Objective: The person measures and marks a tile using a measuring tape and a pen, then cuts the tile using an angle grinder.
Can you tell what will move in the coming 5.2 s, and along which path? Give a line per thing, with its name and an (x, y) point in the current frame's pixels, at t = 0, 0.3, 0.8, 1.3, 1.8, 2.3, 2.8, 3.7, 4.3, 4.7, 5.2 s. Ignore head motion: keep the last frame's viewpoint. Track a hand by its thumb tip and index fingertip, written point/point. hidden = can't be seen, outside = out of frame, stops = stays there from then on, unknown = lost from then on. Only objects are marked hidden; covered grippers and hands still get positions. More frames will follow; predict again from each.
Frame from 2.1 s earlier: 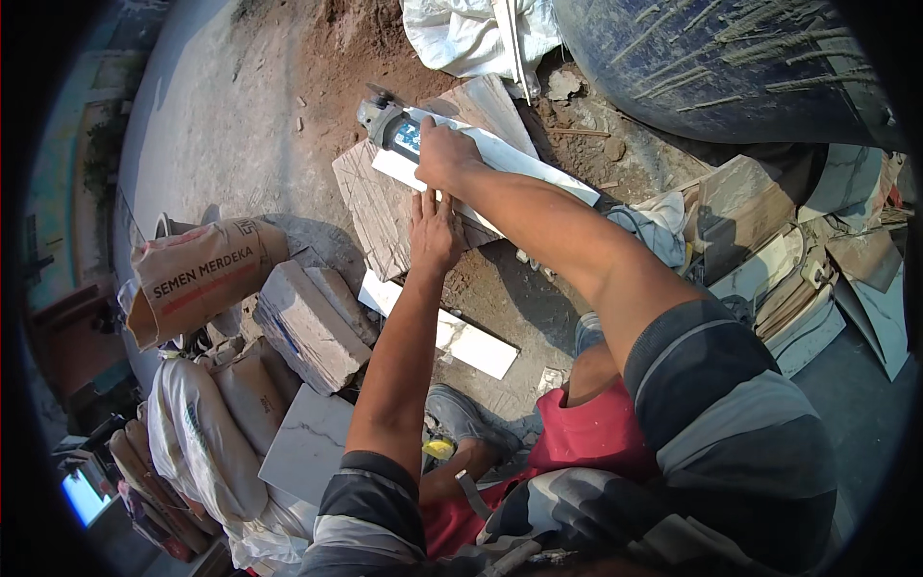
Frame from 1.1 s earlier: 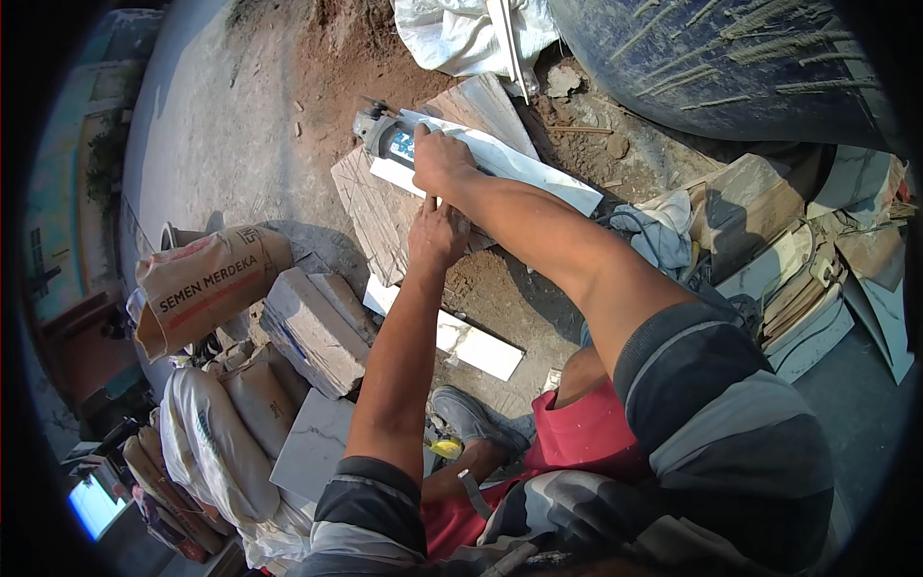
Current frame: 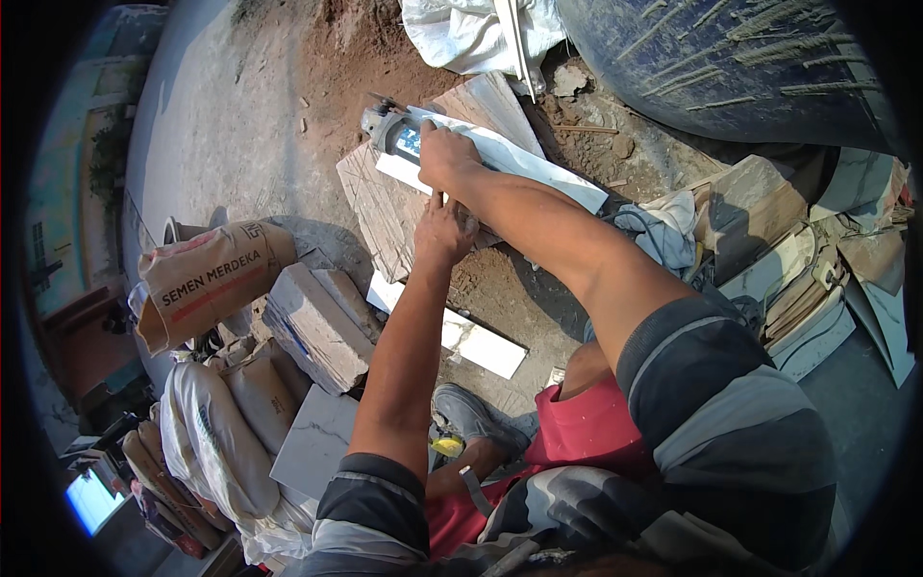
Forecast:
angle grinder: (399, 134) (399, 133) (400, 133) (401, 135) (405, 136) (407, 137) (412, 138) (420, 145) (425, 148) (430, 149) (434, 153)
left hand: (472, 222)/(458, 189) (471, 223)/(458, 189) (472, 223)/(457, 189) (471, 223)/(458, 189) (471, 224)/(457, 189) (468, 222)/(449, 183) (462, 220)/(449, 191) (448, 223)/(448, 187) (446, 224)/(449, 188) (446, 224)/(447, 187) (446, 215)/(444, 185)
right hand: (430, 168)/(436, 133) (430, 169)/(435, 133) (430, 168)/(435, 133) (433, 169)/(437, 135) (436, 173)/(441, 137) (438, 176)/(444, 139) (442, 181)/(448, 142) (447, 189)/(458, 148) (453, 188)/(463, 152) (458, 189)/(467, 154) (465, 191)/(472, 157)

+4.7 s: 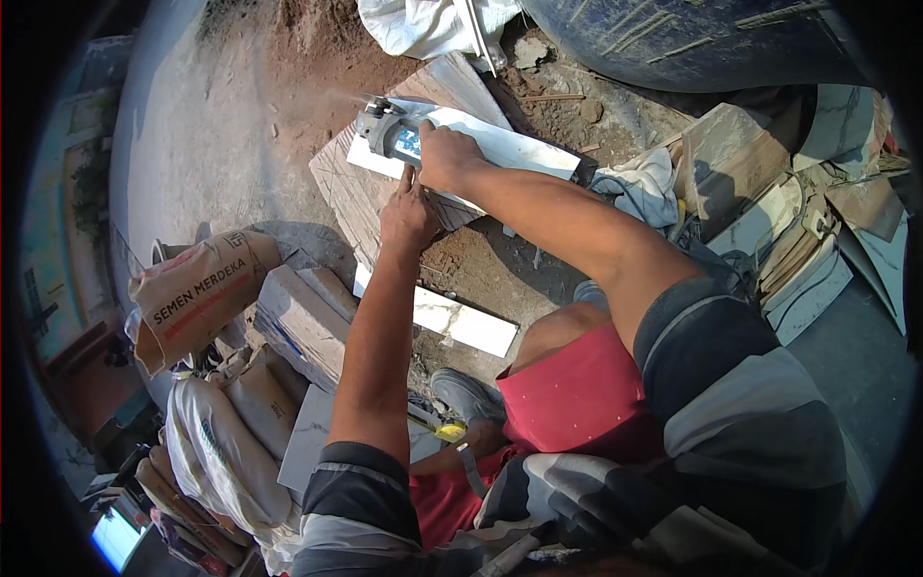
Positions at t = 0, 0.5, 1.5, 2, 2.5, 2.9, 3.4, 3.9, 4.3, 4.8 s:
angle grinder: (397, 136) (401, 139) (412, 143) (420, 147) (433, 151) (445, 156) (460, 164) (475, 173) (488, 178) (498, 183)
right hand: (429, 171)/(434, 136) (436, 172)/(440, 138) (448, 180)/(452, 144) (456, 181)/(458, 146) (470, 188)/(473, 153) (483, 195)/(485, 155) (501, 201)/(502, 165) (515, 215)/(518, 174) (525, 224)/(531, 183) (533, 228)/(541, 190)

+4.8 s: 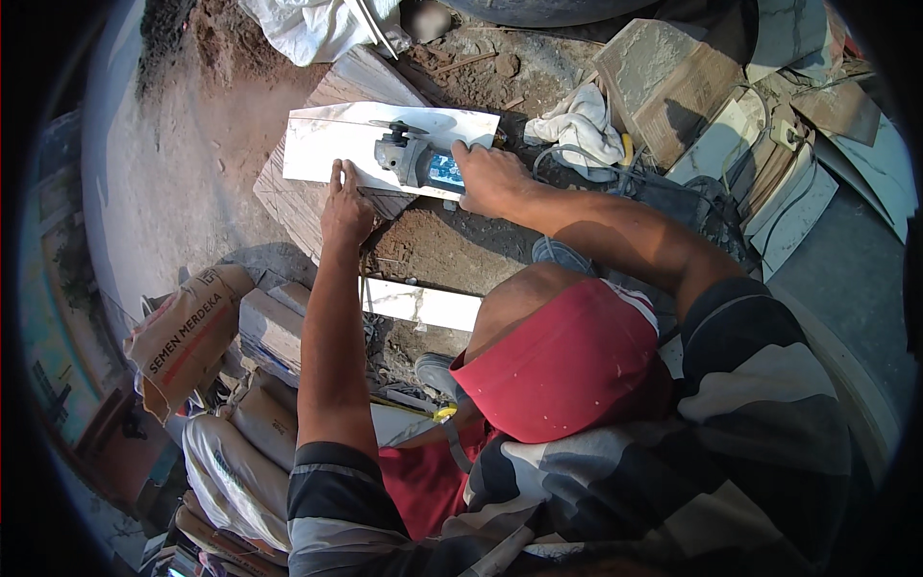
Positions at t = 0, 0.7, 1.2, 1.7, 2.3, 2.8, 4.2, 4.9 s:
angle grinder: (423, 162) (440, 167) (452, 172) (469, 176) (485, 182) (501, 187) (455, 128) (285, 142)
right hand: (469, 197)/(468, 157) (484, 202)/(485, 162) (496, 209)/(499, 166) (513, 212)/(514, 173) (527, 217)/(530, 180) (543, 224)/(543, 182) (487, 175)/(494, 126) (325, 160)/(320, 127)

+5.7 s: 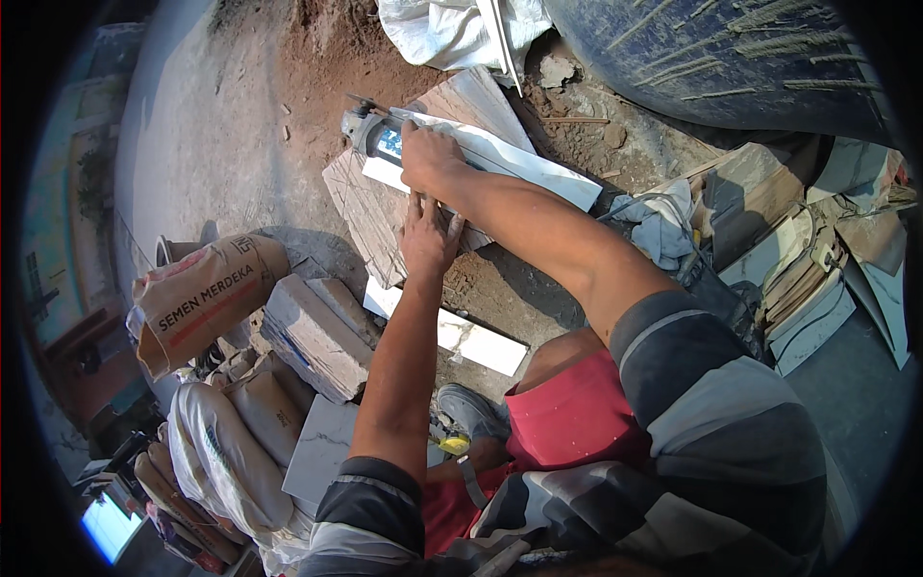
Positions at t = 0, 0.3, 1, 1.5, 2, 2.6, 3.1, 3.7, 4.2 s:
angle grinder: (379, 137) (379, 136) (382, 137) (386, 139) (392, 140) (406, 145) (417, 150) (430, 159) (439, 162)
right hand: (415, 169)/(417, 133) (415, 169)/(417, 132) (417, 172)/(420, 133) (421, 176)/(425, 135) (424, 181)/(431, 137) (437, 184)/(444, 145) (449, 188)/(455, 150) (464, 196)/(470, 158) (470, 207)/(479, 162)

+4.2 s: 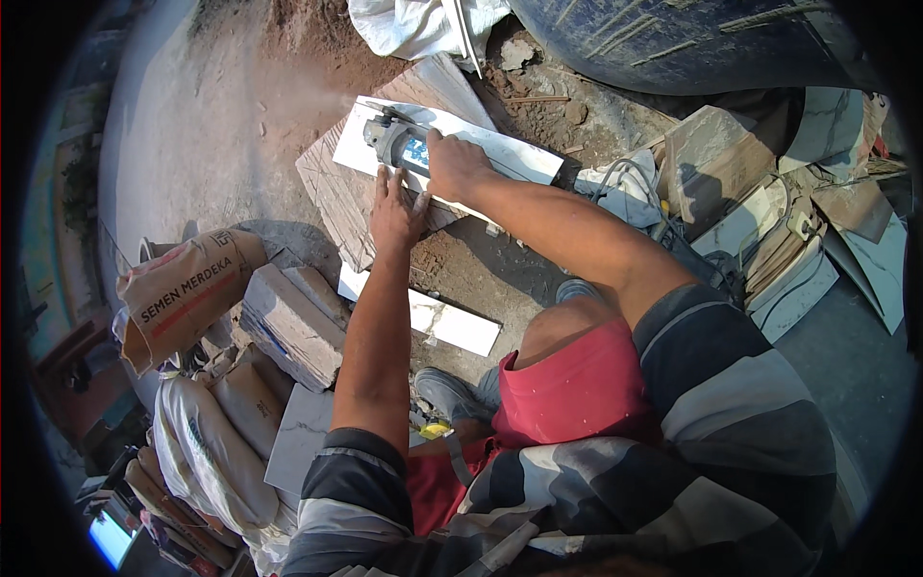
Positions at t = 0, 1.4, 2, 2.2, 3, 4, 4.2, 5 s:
angle grinder: (404, 144) (427, 154) (436, 158) (441, 160) (455, 167) (476, 178) (481, 180) (510, 197)
right hand: (435, 186)/(443, 144) (462, 192)/(466, 153) (473, 199)/(477, 158) (477, 202)/(481, 163) (491, 208)/(495, 167) (511, 221)/(518, 183) (515, 225)/(523, 188) (540, 244)/(550, 204)

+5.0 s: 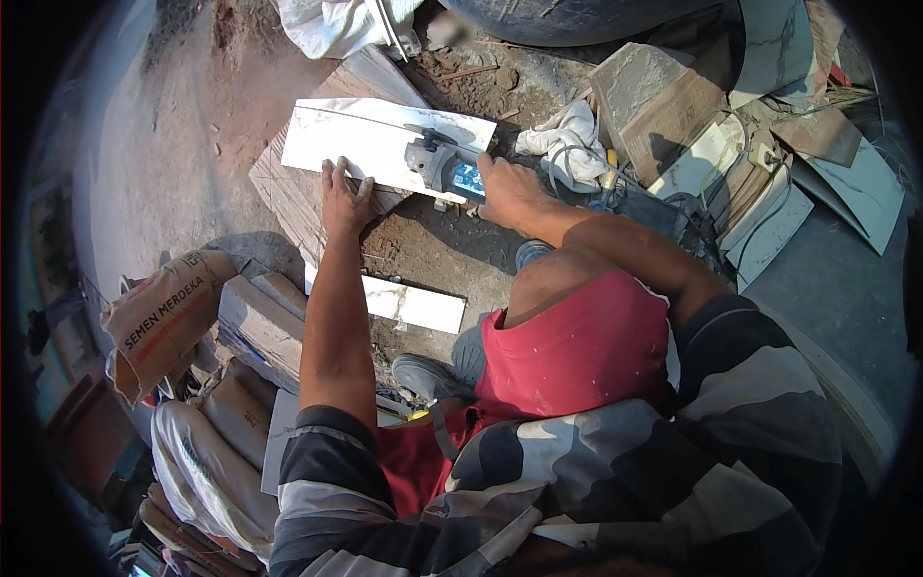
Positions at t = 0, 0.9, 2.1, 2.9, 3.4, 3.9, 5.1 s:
angle grinder: (450, 169) (467, 176) (482, 181) (490, 184) (527, 195) (568, 170) (573, 166)
narrow tile offcut strip: hidden hidden hidden (404, 116) (404, 116) (402, 111) outside
left hand: (370, 180)/(342, 158) (370, 180)/(342, 158) (369, 179)/(341, 158) (369, 180)/(341, 158) (369, 179)/(337, 158) (458, 148)/(450, 109) (339, 91)/(333, 56)
right hand: (487, 210)/(491, 169) (504, 214)/(506, 176) (518, 217)/(521, 182) (526, 219)/(528, 185) (556, 237)/(560, 199) (578, 227)/(596, 179) (582, 219)/(603, 174)

